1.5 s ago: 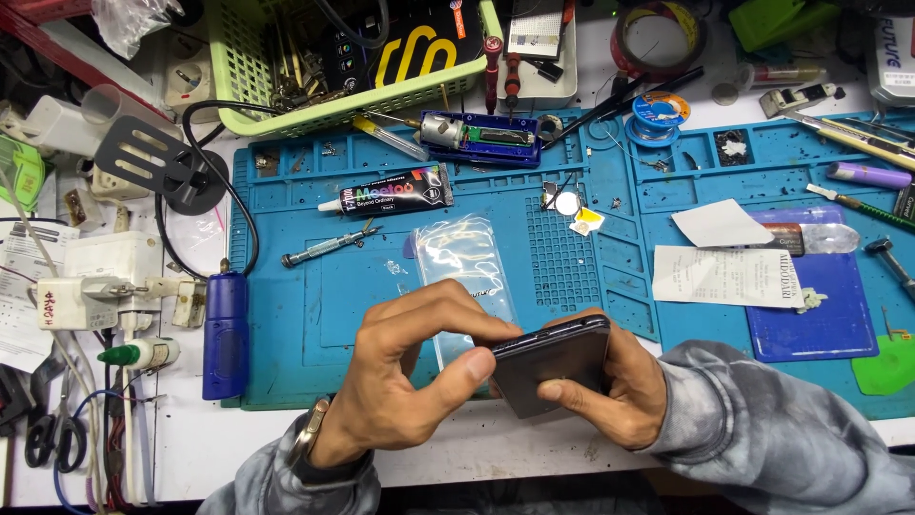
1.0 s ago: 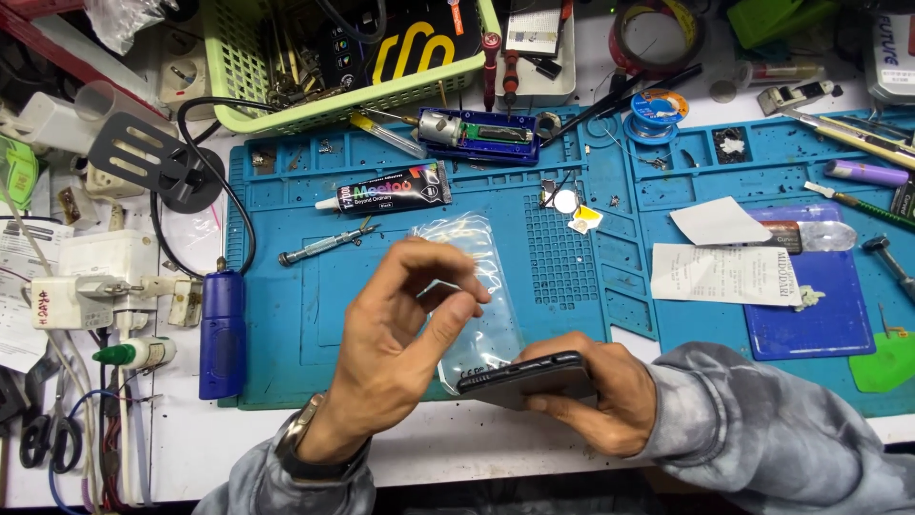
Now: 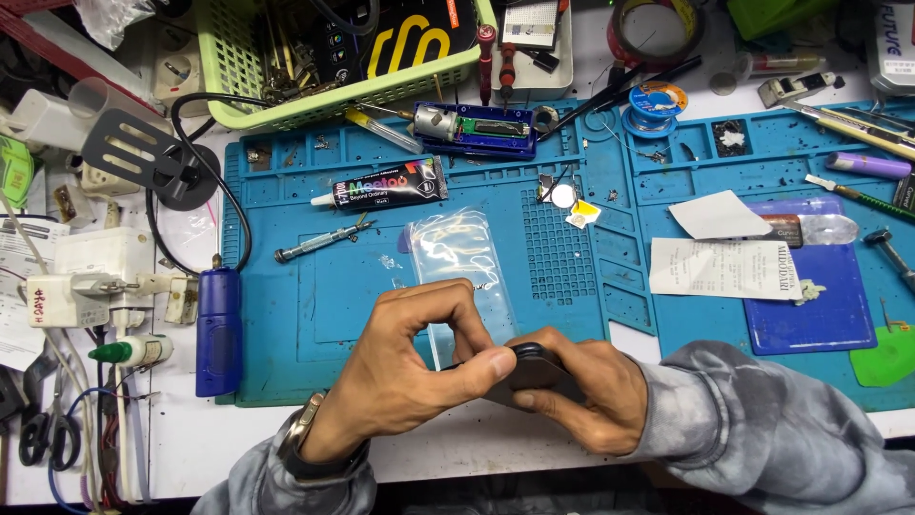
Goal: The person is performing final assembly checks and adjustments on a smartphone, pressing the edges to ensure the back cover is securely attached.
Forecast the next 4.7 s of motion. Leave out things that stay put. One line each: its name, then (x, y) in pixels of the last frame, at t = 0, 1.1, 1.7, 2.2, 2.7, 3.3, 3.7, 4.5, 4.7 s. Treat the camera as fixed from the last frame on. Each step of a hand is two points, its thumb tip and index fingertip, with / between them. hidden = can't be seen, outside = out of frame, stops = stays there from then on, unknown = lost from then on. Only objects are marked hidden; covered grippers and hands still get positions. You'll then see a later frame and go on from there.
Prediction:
left hand: (512, 353)/(479, 362) (516, 332)/(524, 331) (514, 330)/(529, 333) (526, 327)/(530, 333) (537, 328)/(530, 324) (512, 323)/(534, 318) (554, 345)/(536, 317) (555, 360)/(539, 292) (527, 324)/(531, 309)
right hand: (521, 396)/(507, 360) (514, 391)/(509, 358) (515, 392)/(513, 363) (514, 391)/(515, 361) (517, 392)/(528, 372) (516, 392)/(507, 343) (524, 389)/(514, 333) (518, 390)/(514, 346) (515, 387)/(508, 310)

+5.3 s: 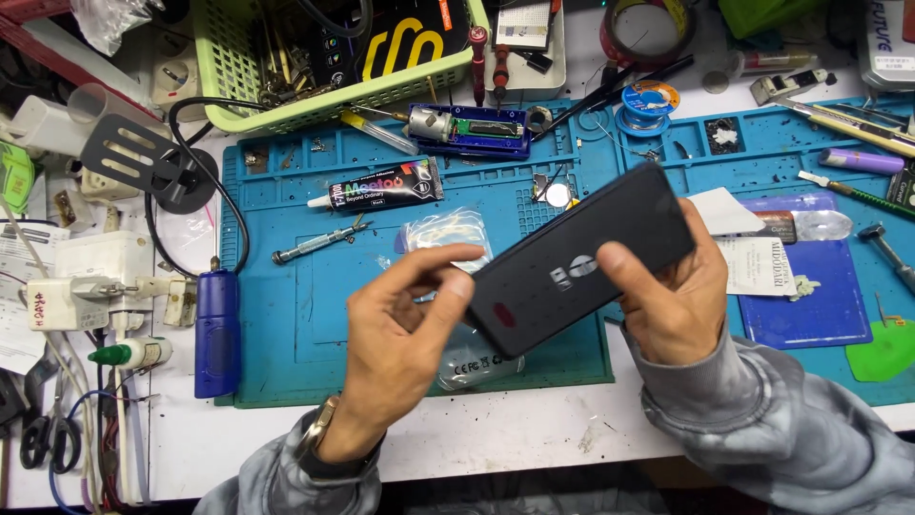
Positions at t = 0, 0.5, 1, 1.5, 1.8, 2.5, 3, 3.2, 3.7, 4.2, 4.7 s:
black smartphone: (580, 259) (590, 277) (603, 274) (597, 276) (568, 298) (554, 318) (520, 357) (519, 358) (513, 358) (504, 375) (503, 379)
left hand: (467, 281)/(480, 252) (526, 306)/(507, 338) (522, 332)/(536, 308) (523, 332)/(534, 310) (517, 294)/(496, 339) (522, 332)/(520, 255) (528, 322)/(512, 283) (519, 308)/(518, 280) (515, 316)/(507, 289) (505, 319)/(492, 305) (503, 323)/(490, 309)
right hand: (608, 250)/(631, 205) (611, 256)/(611, 205) (628, 252)/(623, 199) (623, 250)/(618, 201) (585, 271)/(582, 227) (576, 274)/(558, 242) (524, 371)/(507, 297) (515, 368)/(511, 297) (522, 385)/(506, 300) (522, 404)/(505, 340) (525, 408)/(498, 335)

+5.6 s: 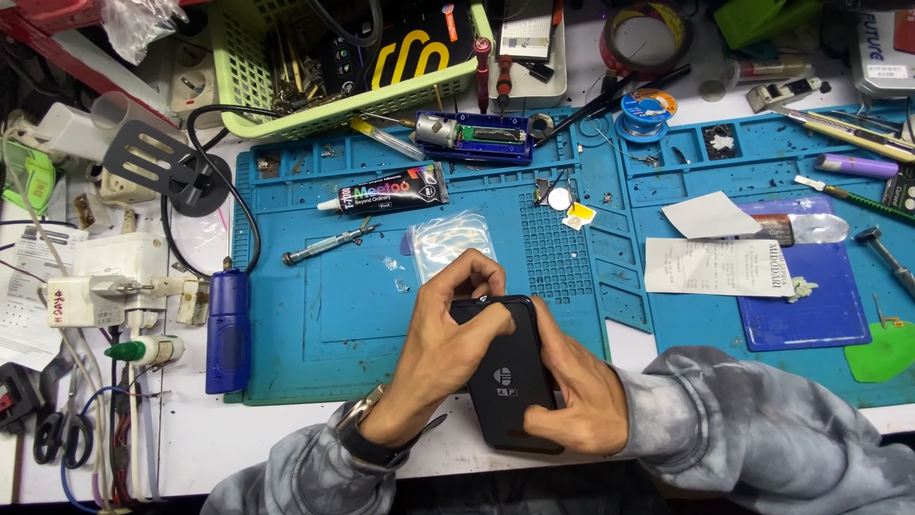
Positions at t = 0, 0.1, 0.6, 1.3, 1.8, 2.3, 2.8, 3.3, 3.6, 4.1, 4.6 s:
right hand: (528, 404)/(501, 340) (525, 403)/(508, 349) (523, 403)/(504, 341) (530, 401)/(494, 313) (532, 399)/(497, 333) (530, 398)/(502, 332) (534, 397)/(503, 333) (534, 395)/(501, 328) (536, 396)/(507, 337) (538, 396)/(504, 325) (537, 395)/(500, 322)

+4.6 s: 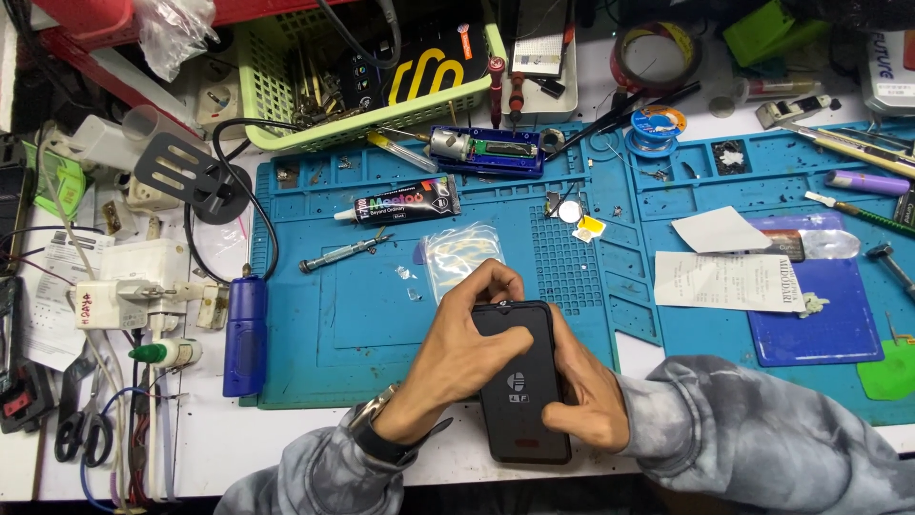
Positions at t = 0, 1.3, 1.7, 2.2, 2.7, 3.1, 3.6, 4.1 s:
black smartphone: (520, 381) (521, 382) (523, 385) (526, 388) (531, 381) (527, 390) (524, 390) (531, 354)
left hand: (517, 333)/(515, 311) (516, 336)/(515, 312) (525, 334)/(516, 307) (535, 322)/(527, 301) (542, 355)/(537, 244) (509, 276)/(490, 216) (552, 339)/(531, 237) (516, 296)/(504, 289)
right hand: (546, 404)/(510, 332) (547, 406)/(509, 330) (549, 409)/(508, 324) (553, 407)/(513, 299) (539, 371)/(558, 290) (553, 404)/(534, 293) (564, 413)/(544, 303) (581, 287)/(532, 267)

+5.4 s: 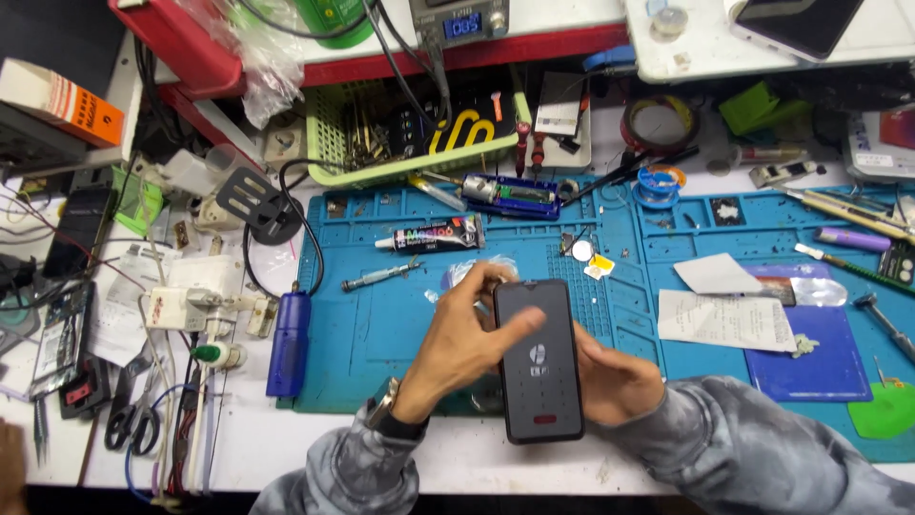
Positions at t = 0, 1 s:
black smartphone: (538, 360) (553, 325)
left hand: (538, 315)/(518, 285) (503, 320)/(508, 254)
right hand: (585, 345)/(536, 306) (563, 412)/(571, 268)

